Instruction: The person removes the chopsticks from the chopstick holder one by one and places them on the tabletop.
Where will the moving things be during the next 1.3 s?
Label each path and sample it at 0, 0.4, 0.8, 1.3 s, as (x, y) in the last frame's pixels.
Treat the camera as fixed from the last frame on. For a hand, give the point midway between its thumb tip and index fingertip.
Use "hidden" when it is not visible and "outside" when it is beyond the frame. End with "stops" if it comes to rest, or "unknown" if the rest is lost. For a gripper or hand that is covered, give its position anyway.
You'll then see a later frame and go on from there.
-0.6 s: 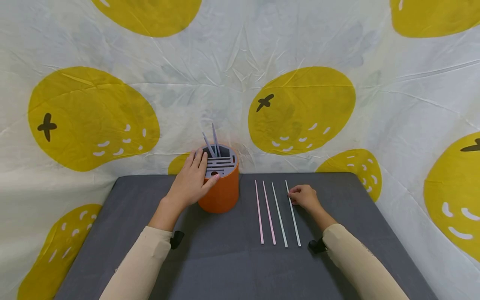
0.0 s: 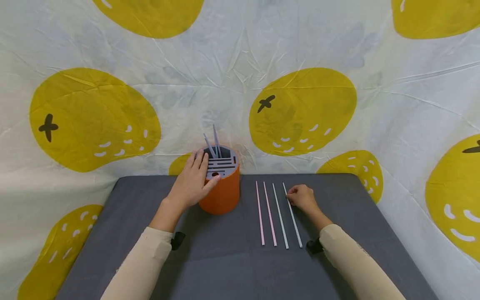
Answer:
right hand: (293, 197) (292, 194) (289, 180) (267, 157)

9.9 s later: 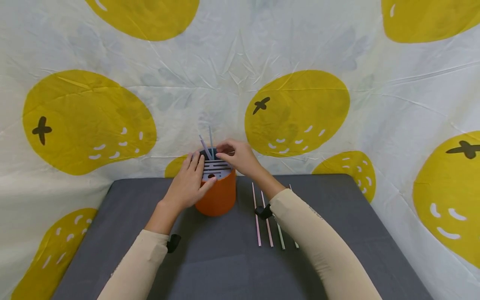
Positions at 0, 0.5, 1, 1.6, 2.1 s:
purple chopstick: (205, 148) (205, 148) (205, 148) (216, 140) (233, 127)
right hand: (220, 151) (211, 153) (210, 153) (219, 138) (241, 115)

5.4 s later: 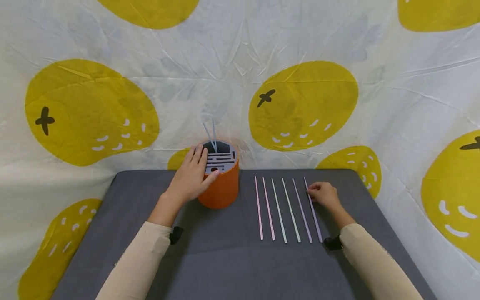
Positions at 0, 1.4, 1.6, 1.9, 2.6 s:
right hand: (314, 191) (299, 174) (288, 165) (271, 153) (235, 134)

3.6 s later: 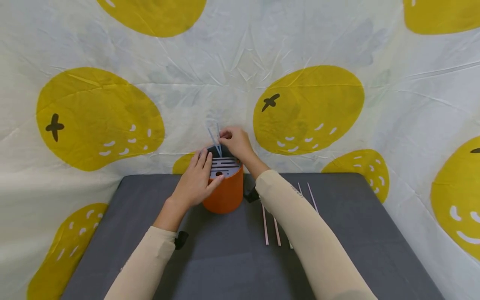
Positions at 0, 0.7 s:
light blue chopstick: (220, 139) (228, 132)
right hand: (223, 138) (230, 123)

